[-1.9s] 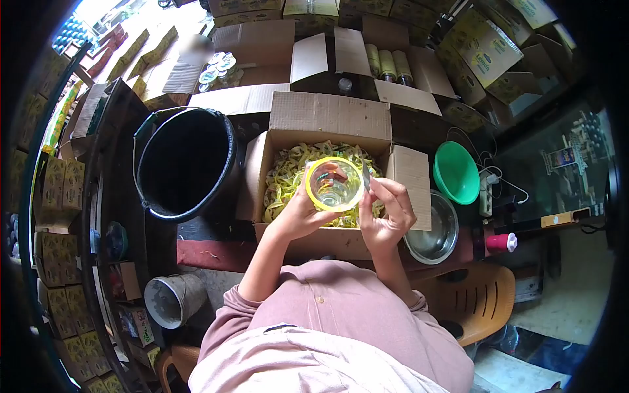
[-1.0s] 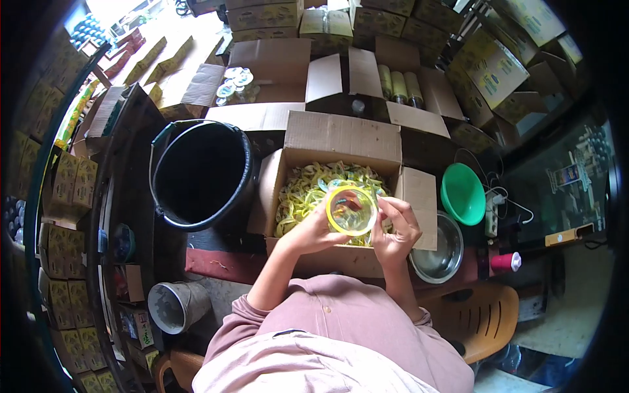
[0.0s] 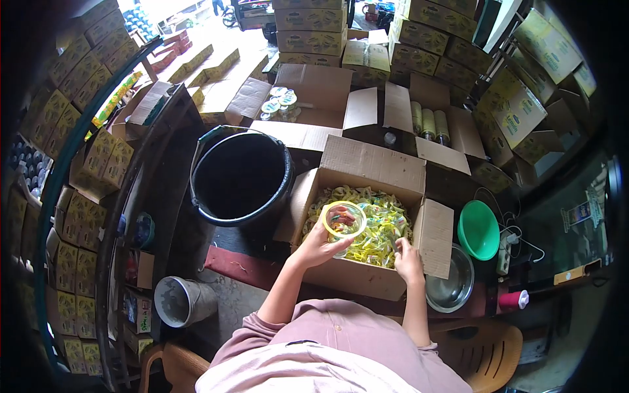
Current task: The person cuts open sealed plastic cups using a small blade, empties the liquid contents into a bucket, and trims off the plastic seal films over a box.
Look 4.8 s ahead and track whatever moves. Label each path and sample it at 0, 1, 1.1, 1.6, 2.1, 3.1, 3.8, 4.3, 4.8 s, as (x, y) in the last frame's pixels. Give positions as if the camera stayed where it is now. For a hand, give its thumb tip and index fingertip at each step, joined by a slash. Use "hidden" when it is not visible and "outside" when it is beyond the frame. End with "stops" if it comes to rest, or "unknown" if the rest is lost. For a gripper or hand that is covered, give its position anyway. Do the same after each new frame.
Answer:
clear plastic cup with yellow rim: (344, 221) (308, 230) (298, 231) (265, 236) (238, 180) (259, 190) (312, 200) (310, 204) (304, 204)
small metal blade: (398, 239) (392, 268) (390, 269) (375, 277) (386, 252) hidden (338, 171) hidden hidden
left hand: (352, 240)/(346, 208) (322, 243)/(307, 215) (313, 243)/(297, 215) (285, 243)/(255, 216) (220, 182)/(225, 174) (240, 187)/(259, 171) (319, 221)/(309, 182) (316, 225)/(306, 185) (310, 222)/(305, 190)
right hand: (397, 255)/(397, 246) (403, 279)/(395, 270) (400, 282)/(392, 271) (380, 289)/(377, 277) (387, 267)/(387, 252) (275, 205)/(292, 183) (333, 189)/(336, 188) (346, 206)/(356, 208) (395, 228)/(402, 233)

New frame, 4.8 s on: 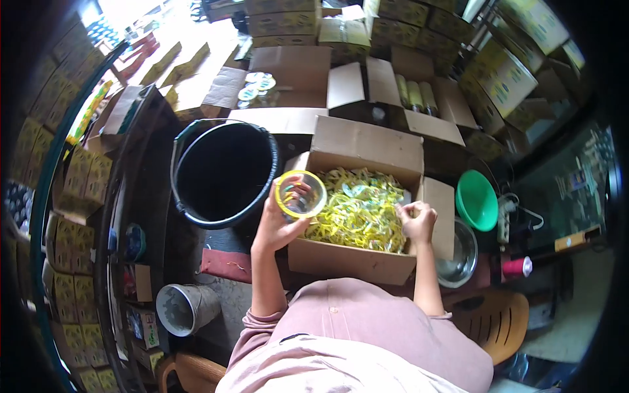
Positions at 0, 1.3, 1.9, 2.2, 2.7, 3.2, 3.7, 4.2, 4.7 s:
clear plastic cup with yellow rim: (301, 196) (301, 194) (314, 192) (275, 149) (323, 89) (365, 112) (345, 100) (319, 85) hidden
clear plastic cup with yellow rim: (266, 86) (266, 86) (266, 86) (266, 86) (266, 86) (266, 86) (266, 86) (268, 87) (300, 81)
yellow lemon-print seal film: (266, 84) (266, 84) (266, 84) (266, 84) (266, 84) (266, 84) (266, 84) (268, 85) (303, 79)
left hand: (310, 214)/(299, 179) (313, 213)/(301, 181) (328, 203)/(315, 177) (271, 200)/(283, 179) (205, 184)/(195, 177) (220, 180)/(210, 176) (216, 179)/(207, 178) (214, 176)/(207, 179) (227, 189)/(207, 178)
right hand: (397, 208)/(405, 213) (402, 211)/(407, 194) (348, 211)/(344, 192) (309, 175)/(313, 149) (346, 115)/(352, 106) (375, 119)/(378, 107) (316, 82)/(318, 72) (272, 87)/(275, 88) (315, 86)/(314, 84)

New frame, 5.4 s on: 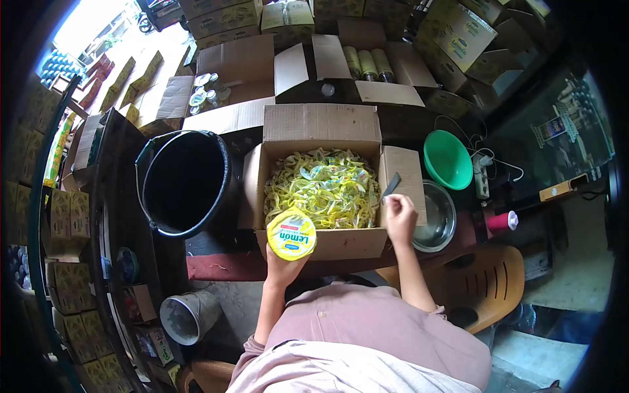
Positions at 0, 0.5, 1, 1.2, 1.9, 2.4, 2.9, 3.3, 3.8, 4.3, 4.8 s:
small metal blade: (392, 185) (394, 178) (377, 160) (304, 138) (179, 178) (182, 181) (183, 180) (203, 177) (189, 163) (181, 172) (184, 172)
clear plastic cup with yellow rim: (292, 237) (206, 222) (167, 182) (177, 181) (170, 189) (172, 190) (172, 190) (170, 186) (169, 185) (171, 185) (175, 186)
yellow lemon-print seal film: (292, 235) (204, 221) (165, 180) (175, 179) (168, 189) (169, 188) (170, 189) (168, 185) (167, 181) (169, 182) (174, 182)
left hand: (314, 245)/(295, 221) (226, 225)/(205, 208) (181, 185)/(168, 173) (191, 187)/(177, 174) (189, 193)/(174, 175) (191, 193)/(175, 175) (191, 192)/(175, 175) (189, 188)/(169, 174) (186, 187)/(159, 177) (189, 187)/(161, 176) (191, 188)/(166, 176)
right hand: (388, 198)/(390, 199) (386, 189)/(395, 192) (365, 172)/(369, 170) (290, 154)/(294, 146) (179, 183)/(165, 181) (182, 186)/(165, 183) (183, 186)/(167, 185) (202, 179)/(187, 180) (184, 172)/(174, 164) (176, 180)/(167, 175) (180, 180)/(171, 176)

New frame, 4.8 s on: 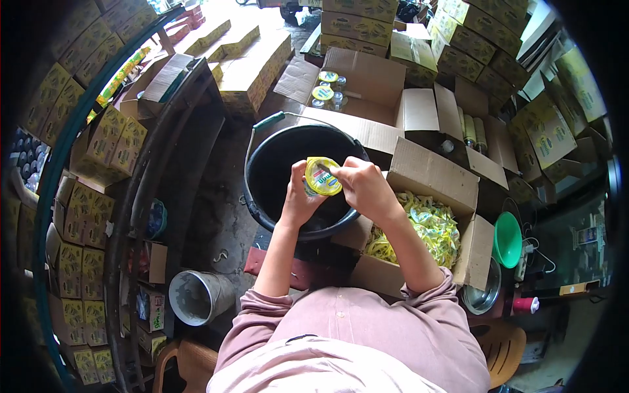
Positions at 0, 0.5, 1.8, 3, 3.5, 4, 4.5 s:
small metal blade: (325, 168) (330, 175) (381, 206) (391, 199) (392, 198) (390, 197) (387, 193)
clear plastic cup with yellow rim: (319, 180) (322, 180) (290, 176) (299, 213) (300, 215) (302, 215) (325, 176)
yellow lemon-print seal film: (323, 176) (326, 176) (312, 181) (308, 217) (308, 216) (310, 216) (336, 170)
left hand: (330, 189)/(309, 163) (327, 193)/(310, 163) (296, 184)/(312, 163) (303, 228)/(295, 210) (308, 222)/(295, 201) (310, 225)/(293, 209) (335, 185)/(324, 164)
right hand: (343, 180)/(333, 170) (348, 183)/(337, 177) (392, 222)/(378, 199) (400, 216)/(397, 197) (399, 213)/(397, 197) (397, 213)/(395, 196) (391, 210)/(390, 195)

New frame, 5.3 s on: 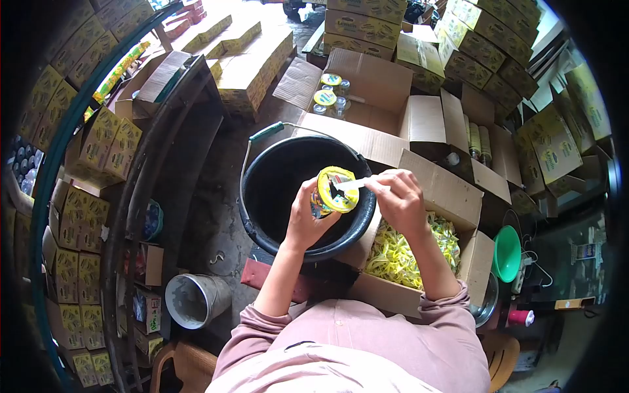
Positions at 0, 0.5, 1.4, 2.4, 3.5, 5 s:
small metal blade: (351, 185) (345, 185) (345, 188) (355, 190) (354, 190) (474, 274)
clear plastic cup with yellow rim: (331, 196) (330, 193) (330, 197) (338, 201) (339, 204) (447, 278)
yellow lemon-print seal film: (338, 190) (336, 186) (334, 187) (346, 196) (346, 195) (456, 271)
left hand: (339, 207)/(322, 181) (340, 208)/(322, 179) (342, 211)/(324, 190) (340, 209)/(327, 185) (346, 218)/(334, 195) (448, 303)/(452, 265)
right hand: (379, 189)/(369, 182) (367, 194)/(360, 183) (366, 195)/(356, 171) (371, 199)/(370, 192) (369, 196)/(364, 186) (476, 275)/(482, 269)

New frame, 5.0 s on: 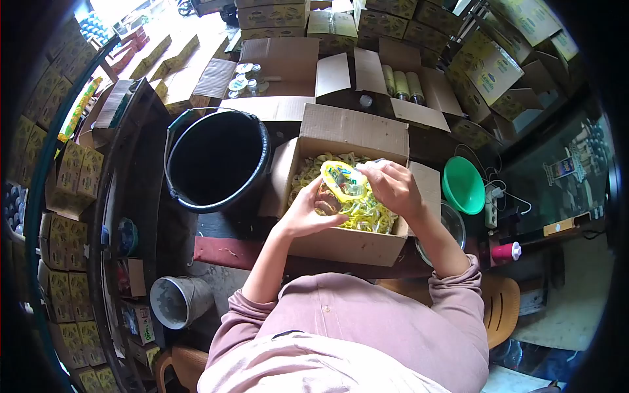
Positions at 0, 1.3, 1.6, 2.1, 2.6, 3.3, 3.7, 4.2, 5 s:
small metal blade: (358, 175) (385, 161) (376, 166) (378, 167) (386, 165) (398, 162) (396, 163) (399, 162) (403, 159)
clear plastic cup with yellow rim: (335, 191) (354, 195) (348, 184) (347, 179) (351, 182) (364, 202) (363, 201) (362, 199) (351, 165)
yellow lemon-print seal film: (344, 181) (364, 165) (360, 162) (358, 159) (361, 170) (378, 175) (377, 178) (395, 152) hidden
left hand: (345, 218)/(341, 178) (354, 206)/(369, 189) (351, 200)/(357, 175) (355, 194)/(351, 165) (359, 198)/(350, 168) (368, 223)/(379, 206) (361, 221)/(381, 209) (354, 235)/(377, 204) (370, 182)/(347, 152)
right hand: (367, 179)/(361, 165) (391, 167)/(391, 141) (387, 169)/(398, 122) (389, 170)/(398, 118) (391, 173)/(390, 146) (390, 179)/(390, 157) (389, 184)/(382, 176) (398, 171)/(398, 152) (401, 173)/(405, 166)

